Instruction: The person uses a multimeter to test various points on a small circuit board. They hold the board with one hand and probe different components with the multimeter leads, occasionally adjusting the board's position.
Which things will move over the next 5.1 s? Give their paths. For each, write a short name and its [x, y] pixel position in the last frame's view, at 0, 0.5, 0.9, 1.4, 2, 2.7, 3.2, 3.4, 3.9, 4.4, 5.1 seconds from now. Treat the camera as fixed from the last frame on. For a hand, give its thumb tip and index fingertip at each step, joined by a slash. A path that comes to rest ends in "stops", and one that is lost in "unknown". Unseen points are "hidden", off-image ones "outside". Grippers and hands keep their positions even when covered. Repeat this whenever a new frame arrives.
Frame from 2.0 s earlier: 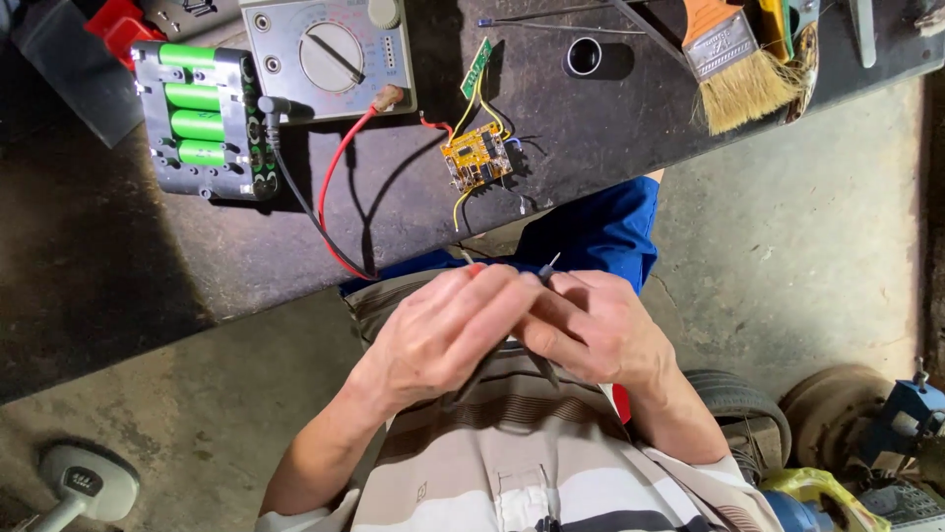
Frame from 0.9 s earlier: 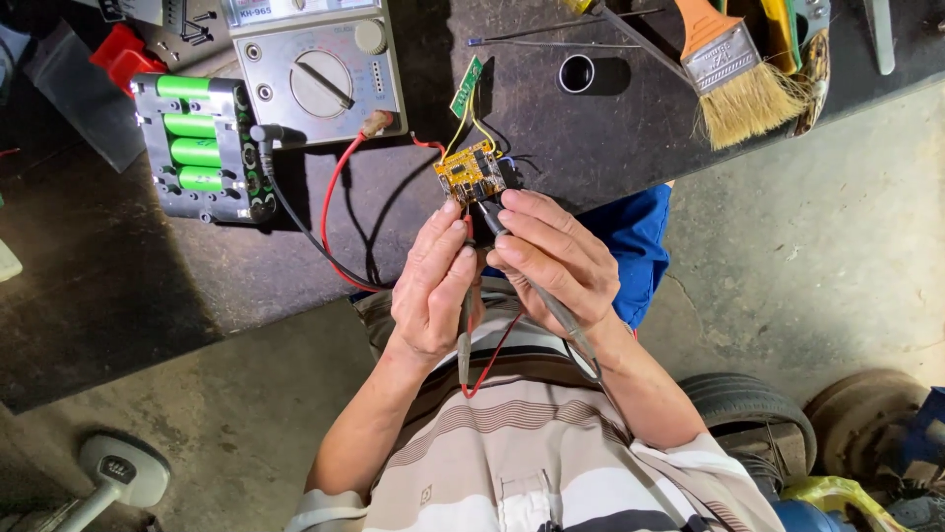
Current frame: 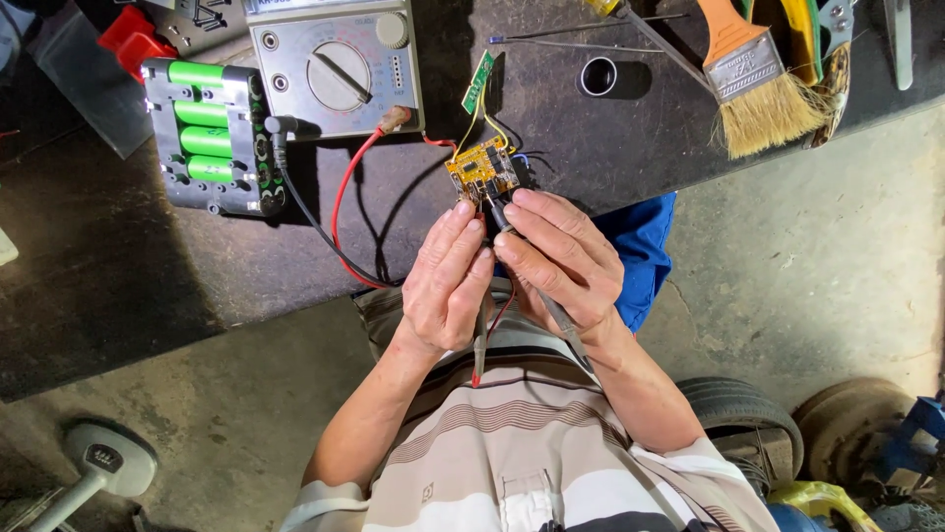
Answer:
gray test probe with red lead: [481, 303] [485, 304] [490, 301] [489, 300] [472, 306] [411, 213] [421, 211] [422, 213] [424, 220] [413, 210] [409, 197]
gray test probe with black lead: [543, 291] [540, 289] [542, 286] [542, 282] [572, 265] [533, 148] [518, 145] [520, 148] [516, 158] [506, 149] [509, 153]
left hand: [480, 270]/[497, 250] [482, 273]/[499, 252] [483, 272]/[500, 250] [478, 274]/[501, 247] [496, 258]/[481, 250] [457, 208]/[450, 195] [462, 201]/[450, 195] [462, 201]/[454, 198] [458, 203]/[456, 206] [462, 200]/[448, 201] [460, 202]/[457, 196]
right hand: [505, 244]/[489, 245] [497, 244]/[488, 235] [499, 243]/[490, 234] [501, 242]/[492, 233] [515, 235]/[521, 219] [475, 170]/[501, 170] [467, 170]/[486, 175] [465, 176]/[483, 174] [467, 175]/[488, 176] [466, 172]/[488, 180] [462, 177]/[481, 186]

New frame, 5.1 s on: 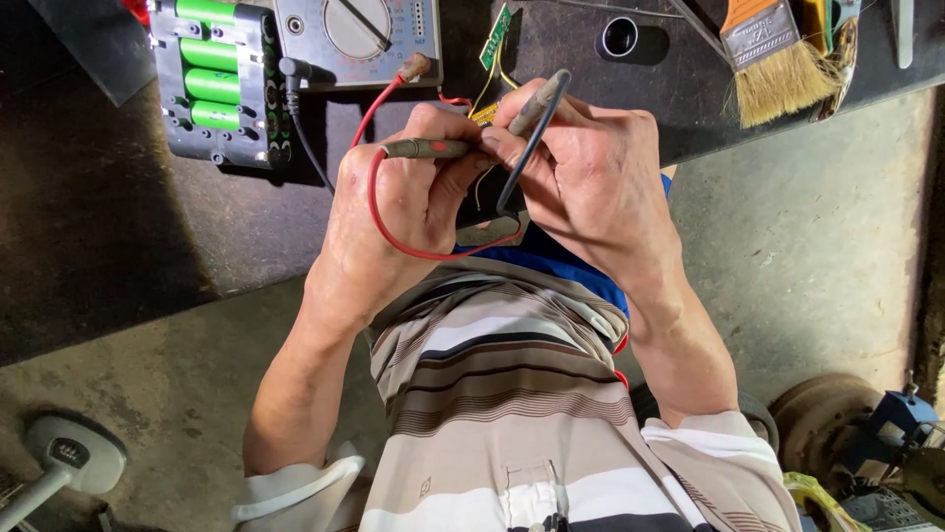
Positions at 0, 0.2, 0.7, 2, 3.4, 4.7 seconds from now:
gray test probe with red lead: [431, 148] [426, 145] [429, 150] [604, 287] [551, 155] [554, 146]
gray test probe with black lead: [536, 103] [534, 101] [535, 101] [418, 300] [449, 181] [445, 175]
left hand: [484, 153]/[479, 149] [482, 151]/[473, 142] [481, 154]/[471, 142] [456, 227]/[466, 220] [480, 167]/[487, 152] [475, 165]/[478, 151]
right hand: [488, 126]/[504, 139] [487, 128]/[503, 141] [484, 125]/[503, 140] [588, 225]/[577, 217] [494, 151]/[508, 142] [488, 148]/[506, 142]

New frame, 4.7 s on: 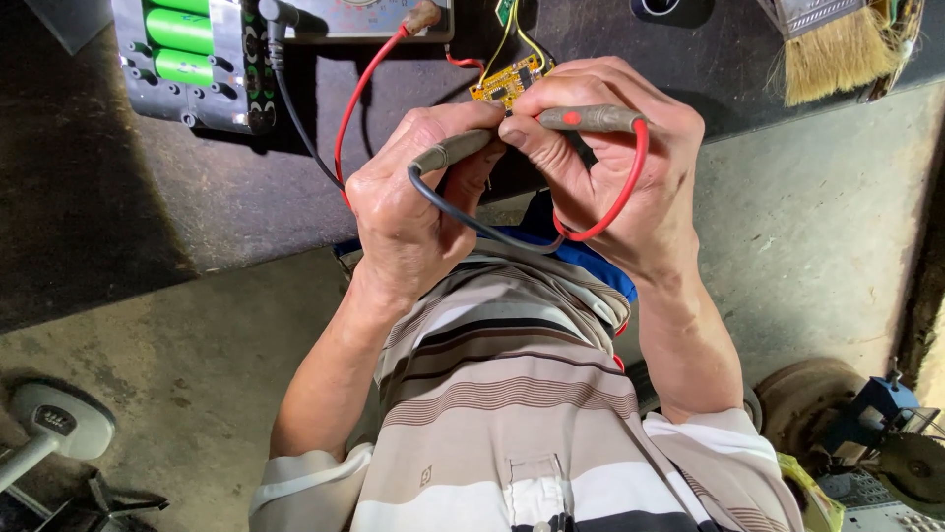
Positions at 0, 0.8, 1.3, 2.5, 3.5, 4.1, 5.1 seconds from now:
gray test probe with red lead: [582, 118] [585, 118] [612, 114] [579, 240] [580, 239] [581, 237] [589, 237]
gray test probe with black lead: [453, 148] [462, 154] [455, 147] [482, 177] [477, 177] [482, 177] [480, 170]
left hand: [488, 137]/[493, 120] [482, 138]/[490, 118] [492, 140]/[483, 129] [523, 150]/[518, 132] [521, 147]/[516, 132] [519, 150]/[517, 137] [524, 150]/[520, 128]
right hand: [505, 118]/[524, 110] [498, 116]/[518, 110] [518, 116]/[530, 115] [533, 193]/[545, 178] [533, 191]/[539, 173] [534, 186]/[538, 174] [547, 189]/[540, 174]

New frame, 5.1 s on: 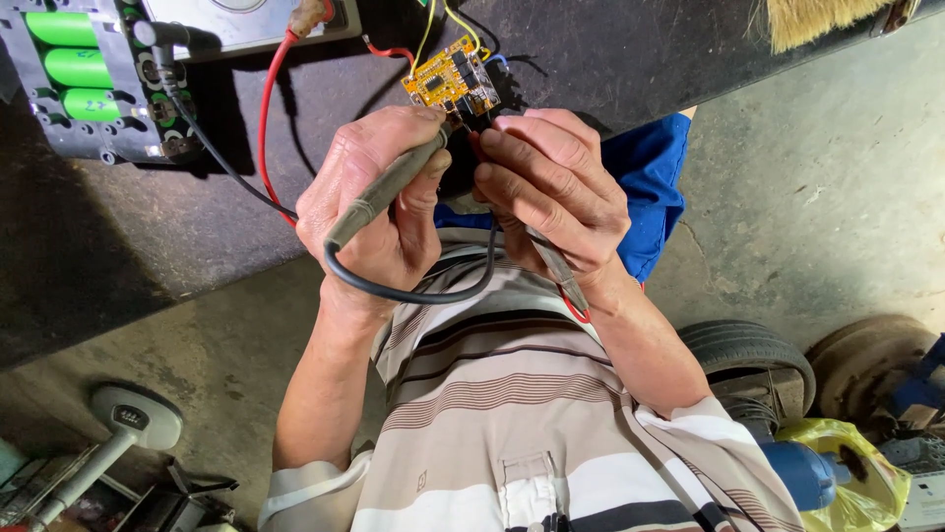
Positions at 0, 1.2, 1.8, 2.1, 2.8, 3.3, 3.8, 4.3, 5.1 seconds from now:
gray test probe with red lead: [537, 239] [546, 233] [543, 232] [541, 238] [533, 252] [537, 256] [522, 250] [548, 244] [854, 247]
gray test probe with black lead: [388, 185] [401, 173] [410, 180] [421, 187] [431, 203] [435, 194] [423, 178] [407, 290] [811, 159]
left hand: [430, 158]/[433, 130] [456, 146]/[442, 118] [442, 142]/[443, 127] [438, 145]/[438, 129] [410, 180]/[430, 149] [418, 166]/[430, 146] [383, 178]/[397, 146] [391, 258]/[414, 178] [443, 235]/[367, 159]
right hand: [484, 190]/[476, 174] [493, 184]/[485, 166] [487, 184]/[481, 171] [488, 196]/[481, 172] [474, 177]/[460, 179] [463, 182]/[460, 184] [455, 182]/[455, 170] [512, 224]/[515, 209] [768, 215]/[815, 158]

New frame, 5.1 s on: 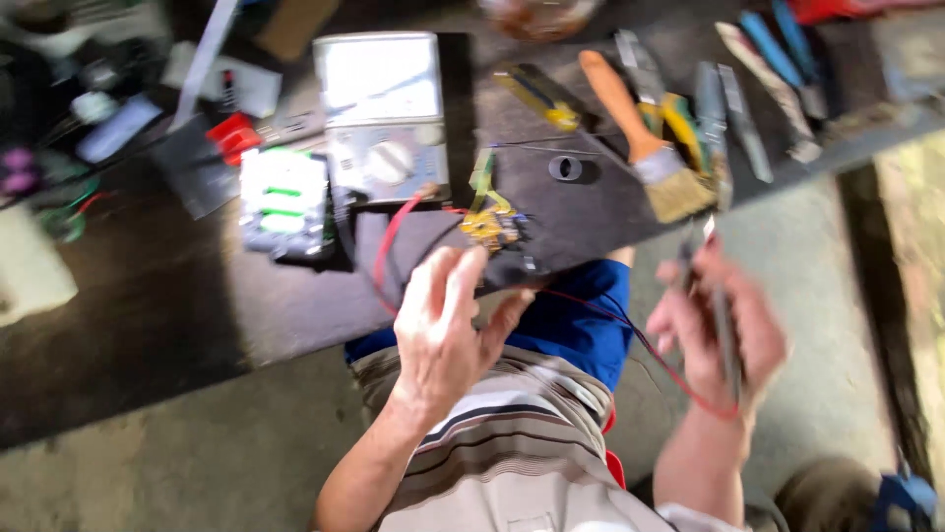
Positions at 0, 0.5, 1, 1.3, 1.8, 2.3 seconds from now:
gray test probe with red lead: [721, 310] [525, 401] [536, 385] [536, 380] [532, 372] [529, 319]
gray test probe with black lead: [688, 266] [499, 390] [514, 373] [516, 364] [518, 359] [520, 307]
left hand: [509, 288]/[468, 249] [329, 238]/[248, 192] [412, 149]/[371, 162] [403, 173]/[385, 154] [402, 120]/[339, 97] unknown
right hand: [675, 296]/[690, 266] [495, 398]/[481, 374] [504, 374]/[493, 350] [506, 364]/[496, 348] [508, 358]/[497, 334] [516, 316]/[522, 278]

